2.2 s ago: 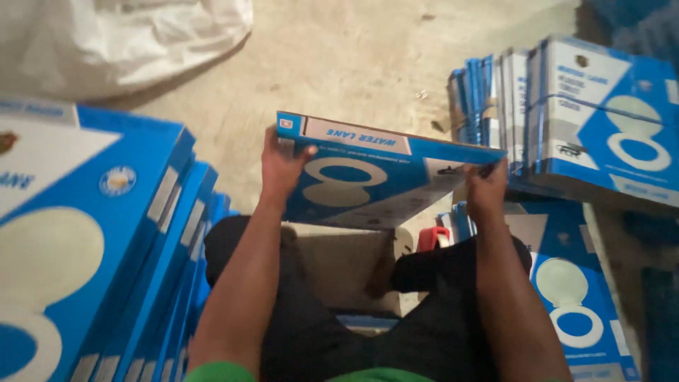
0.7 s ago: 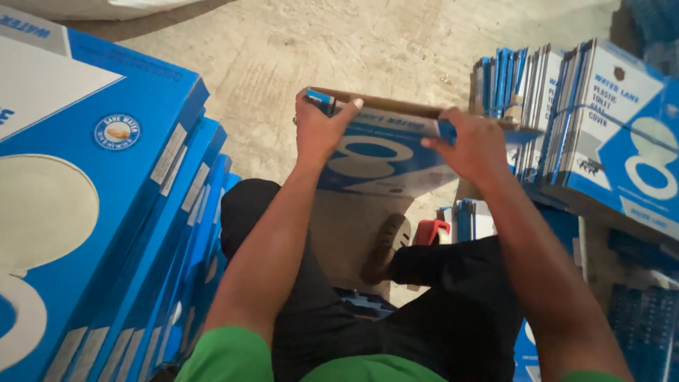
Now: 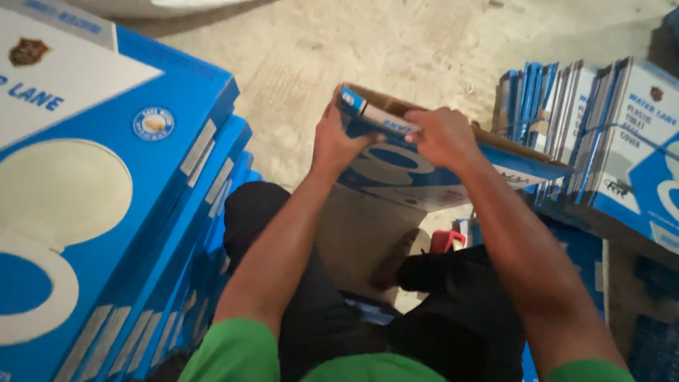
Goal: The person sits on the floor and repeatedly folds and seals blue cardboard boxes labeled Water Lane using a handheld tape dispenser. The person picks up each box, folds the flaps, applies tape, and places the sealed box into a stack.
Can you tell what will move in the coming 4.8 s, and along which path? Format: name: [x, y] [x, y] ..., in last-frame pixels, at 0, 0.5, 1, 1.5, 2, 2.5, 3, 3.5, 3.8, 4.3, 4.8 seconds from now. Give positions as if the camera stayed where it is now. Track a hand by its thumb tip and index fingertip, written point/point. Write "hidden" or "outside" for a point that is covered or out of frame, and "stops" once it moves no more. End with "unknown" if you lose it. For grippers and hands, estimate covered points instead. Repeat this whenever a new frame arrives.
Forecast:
blue and white Water Lane cardboard box: [430, 164] [429, 160] [446, 156] [433, 160] [421, 156] [423, 151] [422, 155] [423, 160] [427, 163] [419, 160] [425, 164]
left hand: [380, 137]/[338, 83] [373, 146]/[341, 89] [375, 139]/[365, 102] [362, 136]/[353, 94] [341, 119]/[334, 94] [351, 111]/[326, 78] [353, 103]/[342, 89] [358, 108]/[331, 91] [383, 121]/[354, 101] [366, 114]/[346, 90] [376, 120]/[351, 86]
right hand: [403, 135]/[402, 116] [392, 136]/[393, 116] [373, 140]/[372, 127] [527, 185]/[554, 146] [504, 162]/[549, 149] [513, 167]/[552, 149] [515, 161]/[519, 154] [502, 153]/[541, 140] [488, 146]/[545, 132] [476, 150]/[506, 118] [454, 170]/[474, 141]

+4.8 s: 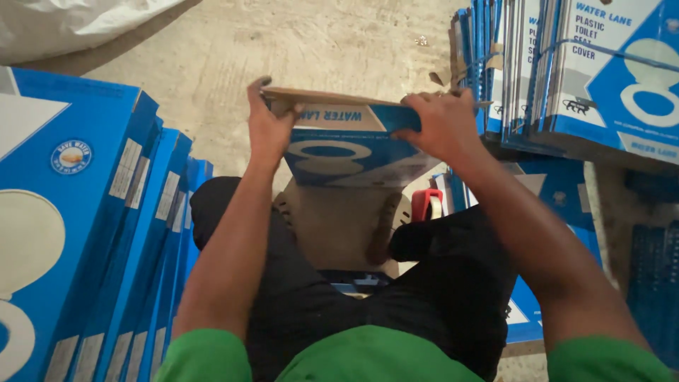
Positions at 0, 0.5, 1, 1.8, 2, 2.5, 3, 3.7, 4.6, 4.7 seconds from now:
blue and white Water Lane cardboard box: [363, 138] [375, 147] [361, 140] [371, 139] [374, 136] [387, 133] [383, 135] [375, 137] [370, 130] [371, 132]
left hand: [301, 105]/[267, 76] [370, 149]/[392, 100] [391, 144]/[412, 98] [411, 133]/[434, 116] [401, 131]/[416, 119] [401, 129]/[411, 116] [399, 128]/[408, 115] [396, 129]/[394, 119] [394, 127]/[394, 117] [397, 129]/[401, 117]
right hand: [393, 137]/[406, 103] [435, 120]/[442, 97] [463, 129]/[464, 97] [448, 129]/[452, 103] [497, 154]/[502, 139] [423, 234]/[426, 232] [422, 226]/[426, 229] [416, 228]/[420, 233] [414, 244]/[411, 245] [418, 245]/[414, 245]

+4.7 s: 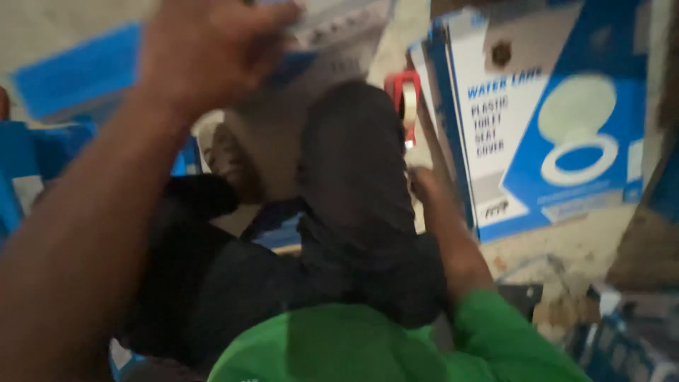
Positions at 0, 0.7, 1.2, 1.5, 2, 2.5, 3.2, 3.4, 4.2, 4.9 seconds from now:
blue and white Water Lane cardboard box: [239, 64] [229, 72] [237, 70] [245, 67] [245, 74] [244, 72] [276, 39] [266, 28] [258, 47] [248, 60]
left hand: [284, 44]/[287, 17] [300, 53]/[316, 33] [304, 52]/[312, 34] [305, 60]/[310, 39] [302, 59]/[312, 39] [297, 56]/[308, 30] [188, 91]/[171, 29] [186, 74]/[166, 16] [154, 96]/[132, 48] [157, 100]/[139, 51]
right hand: [414, 164]/[409, 164] [388, 30]/[388, 50] [369, 23]/[375, 32] [373, 41]/outside outside [363, 35]/outside outside [492, 10]/outside [425, 148]/[430, 145] [423, 147]/[432, 148]

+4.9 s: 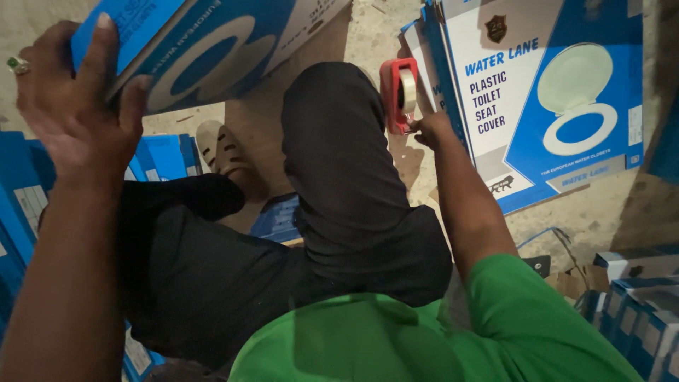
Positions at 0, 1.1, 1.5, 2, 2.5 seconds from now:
blue and white Water Lane cardboard box: [217, 45] [200, 25] [168, 7] outside outside
left hand: [130, 94]/[103, 43] [128, 76]/[90, 32] [138, 83]/[101, 54] [133, 76]/[94, 45] [130, 81]/[87, 57]
right hand: [409, 121]/[418, 122] [434, 132]/[433, 135] [324, 54]/[322, 45] [143, 26]/[171, 39] [206, 43]/[235, 31]

